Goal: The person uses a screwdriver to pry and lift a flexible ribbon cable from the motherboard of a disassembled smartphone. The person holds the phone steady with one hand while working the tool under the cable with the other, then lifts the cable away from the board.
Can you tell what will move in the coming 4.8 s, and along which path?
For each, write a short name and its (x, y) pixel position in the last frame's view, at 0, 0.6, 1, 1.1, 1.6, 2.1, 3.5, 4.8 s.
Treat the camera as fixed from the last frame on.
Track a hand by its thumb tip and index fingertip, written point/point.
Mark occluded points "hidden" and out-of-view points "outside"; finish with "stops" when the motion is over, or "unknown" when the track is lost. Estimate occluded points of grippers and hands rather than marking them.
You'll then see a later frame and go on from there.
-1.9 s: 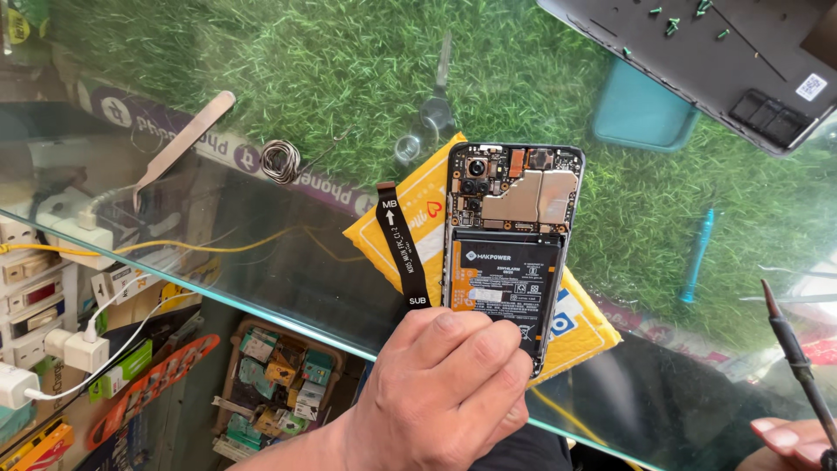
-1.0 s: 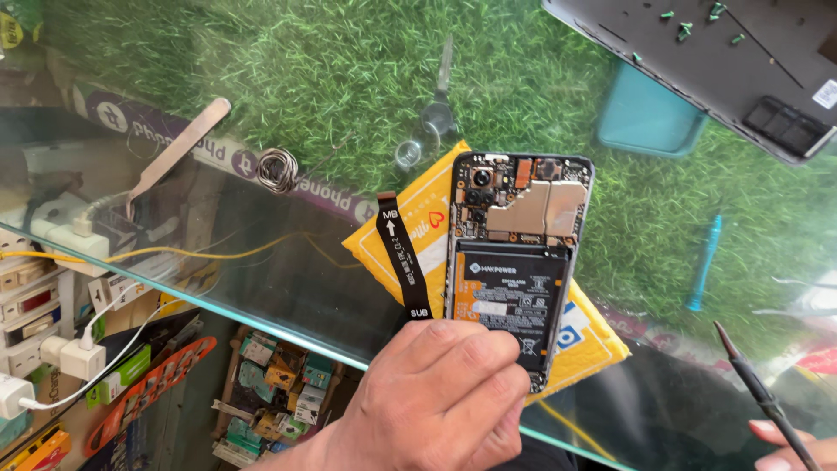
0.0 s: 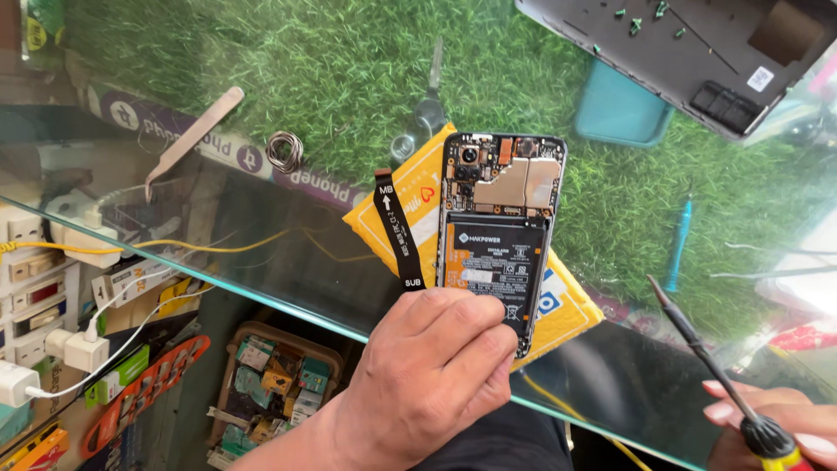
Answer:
soldering iron with yellow and red handle: (743, 406) (742, 405) (742, 404) (742, 406) (763, 411) (771, 421) (714, 438) (713, 429)
left hand: (505, 362)/(511, 334) (503, 376)/(511, 331) (504, 378)/(513, 332) (504, 377)/(513, 333) (507, 377)/(514, 333) (504, 387)/(513, 336) stops
right hand: (775, 432)/(741, 417) (797, 426)/(743, 422) (794, 436)/(743, 425) (790, 433)/(744, 427) (826, 448)/(761, 424) outside outside/(768, 456) (753, 465)/(739, 443)

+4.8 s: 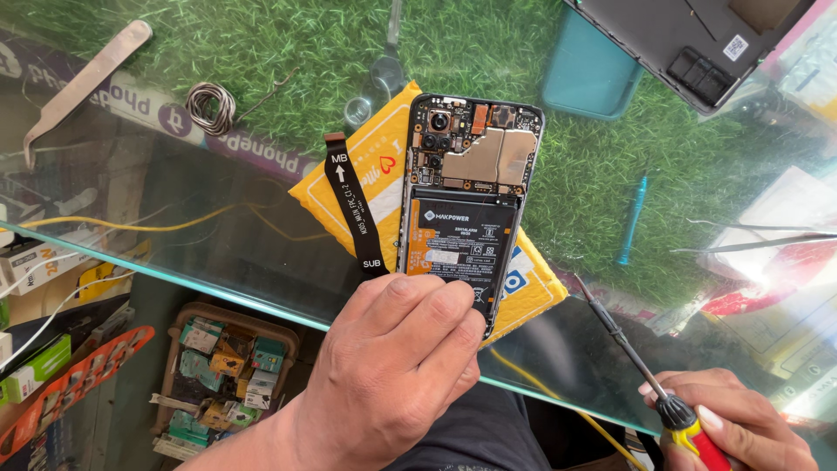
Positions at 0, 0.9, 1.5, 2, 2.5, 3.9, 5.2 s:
soldering iron with yellow and red handle: (657, 387) (656, 386) (658, 385) (660, 385) (685, 390) (602, 413) (599, 411)
right hand: (689, 417)/(679, 399) (709, 412)/(671, 393) (710, 414)/(668, 396) (707, 424)/(693, 393) (726, 420)/(687, 399) (645, 426)/(620, 411) (642, 425)/(619, 409)

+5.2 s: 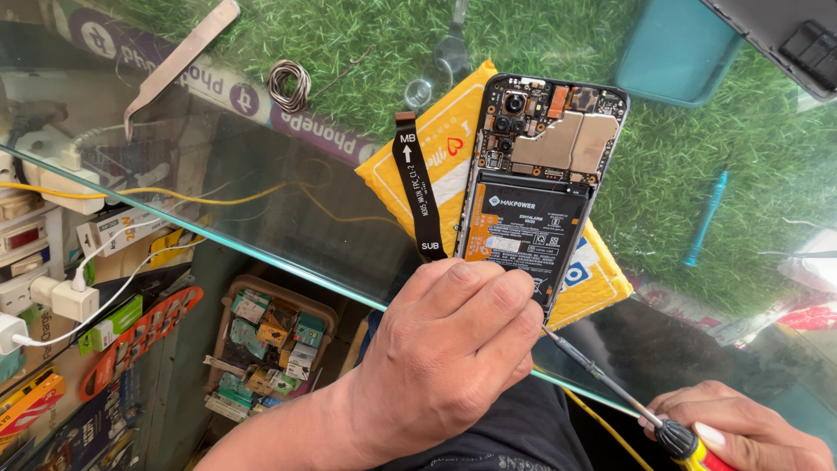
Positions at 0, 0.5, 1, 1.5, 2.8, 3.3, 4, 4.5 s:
soldering iron with yellow and red handle: (650, 417) (653, 419) (657, 419) (657, 419) (662, 418) (662, 419) (661, 419) (670, 420)
right hand: (700, 437)/(673, 418) (704, 444)/(675, 419) (716, 440)/(679, 423) (714, 440)/(677, 424) (725, 436)/(687, 422) (722, 434)/(684, 426) (721, 432)/(681, 426) (721, 426)/(683, 426)

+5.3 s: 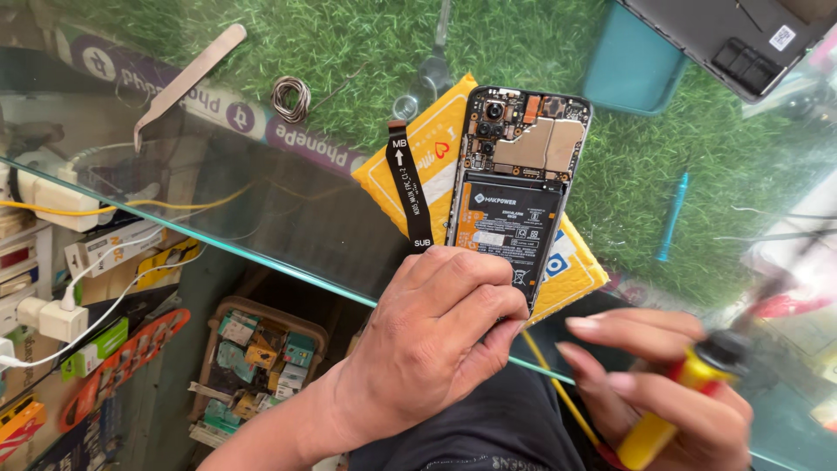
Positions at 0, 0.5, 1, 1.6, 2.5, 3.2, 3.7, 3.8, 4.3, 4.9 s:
soldering iron with yellow and red handle: (736, 327) (683, 283) (682, 302) (718, 407) (660, 412) (646, 411) (644, 408) (649, 410) (653, 414) (725, 382)
right hand: (575, 362)/(640, 365) (541, 336)/(601, 346) (532, 342)/(582, 356) (723, 448)/(676, 414) (726, 435)/(693, 419) (709, 424)/(679, 427) (711, 429)/(687, 422) (711, 432)/(689, 423) (717, 427)/(685, 429) (764, 414)/(725, 402)

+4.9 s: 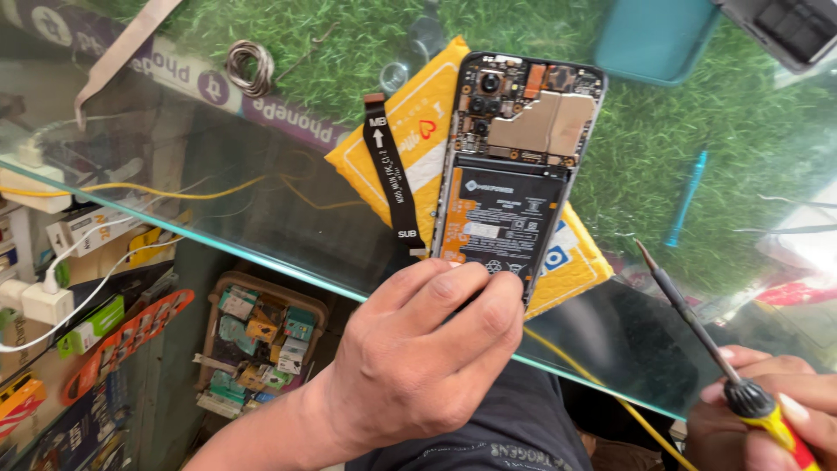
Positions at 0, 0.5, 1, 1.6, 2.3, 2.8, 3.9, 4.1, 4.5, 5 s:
soldering iron with yellow and red handle: (728, 370) (710, 367) (714, 364) (715, 365) (724, 362) (760, 370) (639, 406) stops
right hand: (767, 405)/(727, 391) (774, 414)/(745, 397) (760, 426)/(782, 397) (778, 399)/(726, 393) (782, 429)/(787, 404) (835, 438)/(787, 395) (718, 428)/(682, 413) (717, 428)/(679, 413) (713, 423)/(679, 411) (702, 421)/(669, 410)

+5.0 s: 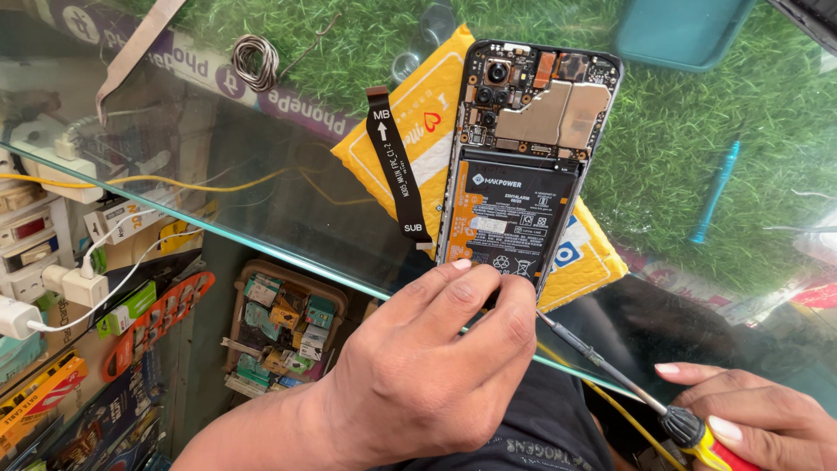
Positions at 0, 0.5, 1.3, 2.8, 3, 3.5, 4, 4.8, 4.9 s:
right hand: (728, 427)/(693, 413) (724, 427)/(697, 413) (734, 427)/(700, 413) (726, 430)/(709, 414) (729, 428)/(706, 412) (708, 433)/(706, 414) (703, 444)/(714, 421) (694, 449)/(711, 415) (694, 448)/(710, 414)

